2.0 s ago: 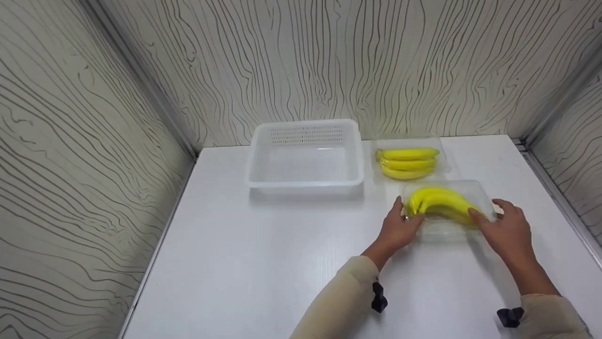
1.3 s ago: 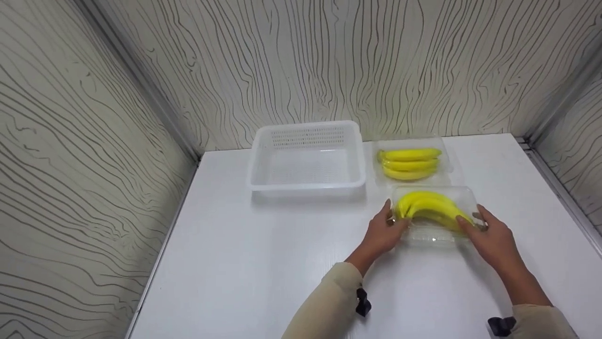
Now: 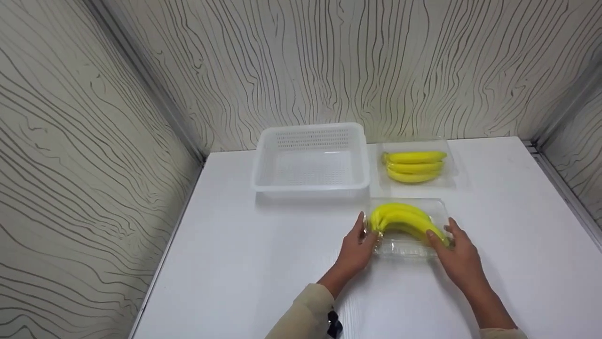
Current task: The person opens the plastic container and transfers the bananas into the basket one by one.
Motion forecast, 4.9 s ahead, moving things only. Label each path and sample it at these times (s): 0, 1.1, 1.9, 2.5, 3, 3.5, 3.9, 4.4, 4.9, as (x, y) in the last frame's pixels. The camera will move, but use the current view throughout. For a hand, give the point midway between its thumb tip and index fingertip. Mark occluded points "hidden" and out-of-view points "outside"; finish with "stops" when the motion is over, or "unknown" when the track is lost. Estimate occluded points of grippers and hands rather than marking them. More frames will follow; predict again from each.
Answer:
clear plastic clamshell container: (408, 227) (397, 231) stops
left hand: (375, 228) (364, 231) stops
right hand: (448, 232) (435, 236) stops

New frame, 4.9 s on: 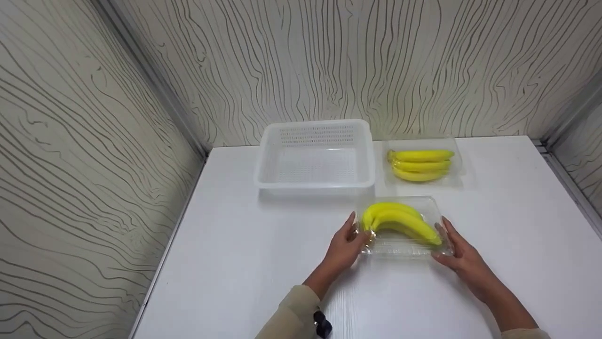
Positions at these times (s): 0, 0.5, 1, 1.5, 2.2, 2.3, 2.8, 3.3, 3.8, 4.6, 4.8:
left hand: (368, 228) (394, 234) (421, 241) (432, 240) stops

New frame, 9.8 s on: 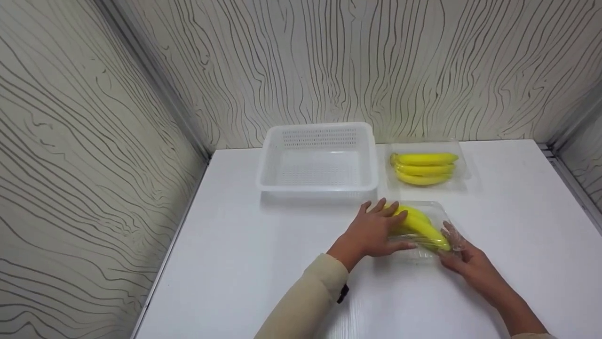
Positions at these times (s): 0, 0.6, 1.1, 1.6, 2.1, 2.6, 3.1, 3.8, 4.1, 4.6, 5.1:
left hand: (419, 236) (419, 233) (419, 232) (420, 231) (419, 228) (419, 226) (419, 228) (418, 231) (419, 227) (417, 210) (406, 187)

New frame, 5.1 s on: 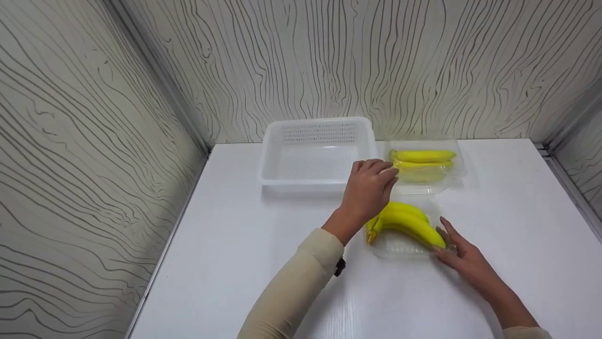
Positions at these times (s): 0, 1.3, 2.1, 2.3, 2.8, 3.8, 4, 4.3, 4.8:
left hand: (404, 183) (397, 180) (399, 185) (406, 194) (420, 227) (407, 226) (404, 222) (403, 222) (402, 229)

